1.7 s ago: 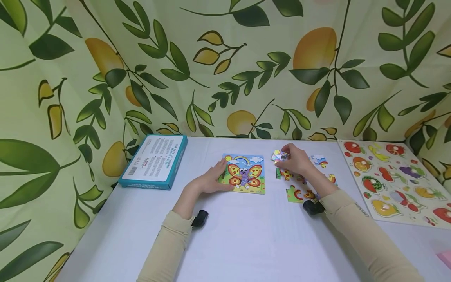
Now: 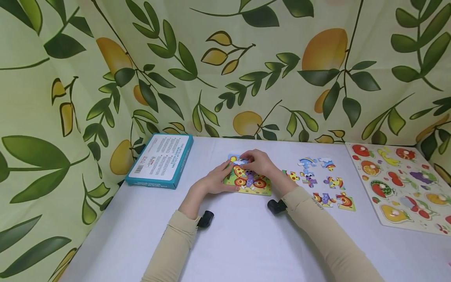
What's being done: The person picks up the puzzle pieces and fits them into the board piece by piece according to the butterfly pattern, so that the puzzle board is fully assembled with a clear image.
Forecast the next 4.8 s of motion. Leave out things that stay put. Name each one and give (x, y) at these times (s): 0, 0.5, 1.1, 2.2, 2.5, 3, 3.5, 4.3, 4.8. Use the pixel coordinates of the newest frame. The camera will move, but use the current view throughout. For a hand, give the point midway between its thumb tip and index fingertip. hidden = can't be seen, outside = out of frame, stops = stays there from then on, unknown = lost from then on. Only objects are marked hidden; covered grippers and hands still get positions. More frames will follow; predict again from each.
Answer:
blue puzzle piece with rainbow: (307, 164) (307, 164) (307, 164) (306, 164) (307, 163) (301, 159) (261, 160) (246, 163) (247, 163)
right hand: (243, 162) (243, 161) (244, 163) (312, 159) (312, 161) (309, 152) (272, 154) (255, 159) (255, 160)

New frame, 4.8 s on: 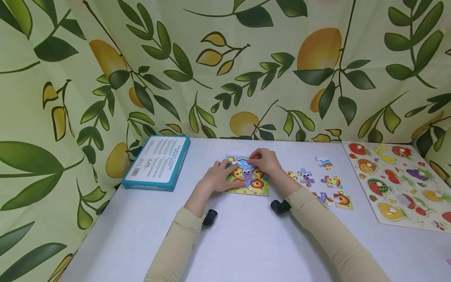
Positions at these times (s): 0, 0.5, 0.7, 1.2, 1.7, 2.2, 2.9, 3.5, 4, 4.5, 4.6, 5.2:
corner puzzle piece with white cloud: hidden hidden hidden hidden hidden hidden (324, 162) (315, 159) (268, 160) (259, 163) stops
left hand: (243, 174) (243, 173) (244, 172) (247, 172) (251, 172) (252, 172) stops
right hand: (252, 160) (252, 161) (252, 162) (251, 165) (252, 164) (252, 165) (326, 158) (321, 152) (276, 155) (266, 159) stops

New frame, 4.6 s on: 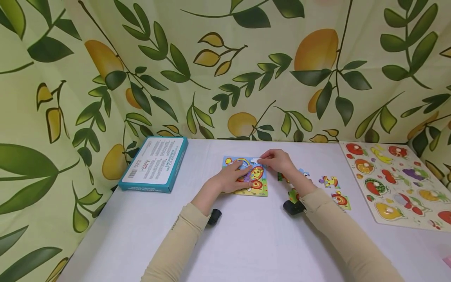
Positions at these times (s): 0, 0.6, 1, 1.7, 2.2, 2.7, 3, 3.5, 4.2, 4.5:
green-edged puzzle piece with yellow wing: (280, 177) (280, 177) (280, 177) (280, 177) (280, 177) (280, 177) (289, 176) (285, 175) (237, 173) (233, 172)
left hand: (255, 176) (255, 177) (255, 177) (255, 177) (256, 176) (256, 175) (256, 174) (252, 171) (228, 180) (228, 178)
right hand: (263, 160) (263, 161) (263, 161) (260, 164) (261, 166) (274, 160) (291, 172) (291, 178) (248, 170) (239, 170)

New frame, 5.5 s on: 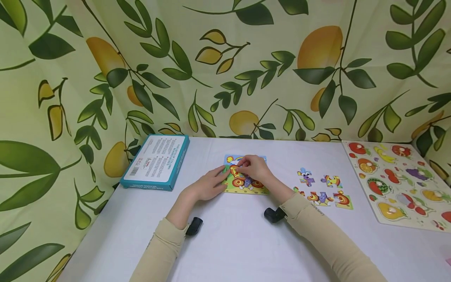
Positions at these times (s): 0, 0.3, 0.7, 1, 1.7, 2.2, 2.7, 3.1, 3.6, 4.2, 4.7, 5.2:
puzzle piece with purple butterfly face: (305, 176) (305, 176) (305, 176) (305, 176) (305, 176) (306, 173) (301, 174) (257, 169) (244, 168) stops
right hand: (240, 169) (240, 168) (238, 173) (238, 173) (245, 170) (306, 174) (305, 170) (267, 163) (252, 165) (251, 167) stops

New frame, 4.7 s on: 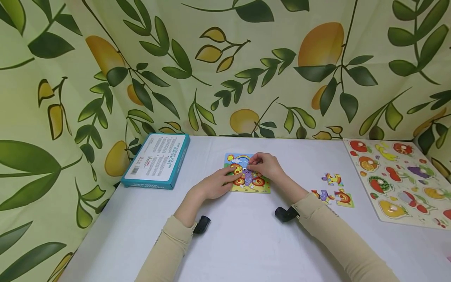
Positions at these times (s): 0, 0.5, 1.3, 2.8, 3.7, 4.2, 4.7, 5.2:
puzzle piece with yellow wing and purple tab: (332, 179) (332, 179) (332, 179) (331, 179) (324, 179) (321, 177) (296, 170) (264, 171)
right hand: (251, 166) (250, 167) (249, 171) (342, 180) (330, 180) (328, 178) (304, 165) (274, 165)

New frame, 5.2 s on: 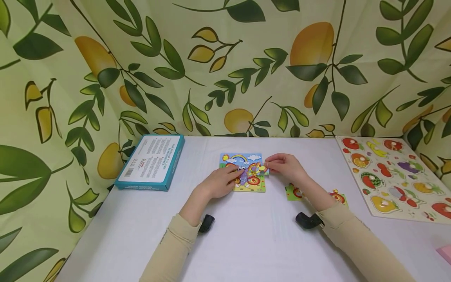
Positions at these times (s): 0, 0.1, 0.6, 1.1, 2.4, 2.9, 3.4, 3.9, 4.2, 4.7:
green corner puzzle piece with red arc: (292, 193) (292, 193) (292, 193) (292, 193) (292, 193) (292, 193) (293, 193) (293, 192) (283, 191) (235, 182)
left hand: (242, 177) (242, 177) (243, 176) (243, 177) (246, 179) (245, 176) (226, 189) unknown
right hand: (269, 164) (265, 164) (259, 166) (259, 167) (260, 171) (285, 181) (300, 195) (300, 195) (289, 190) (244, 179)

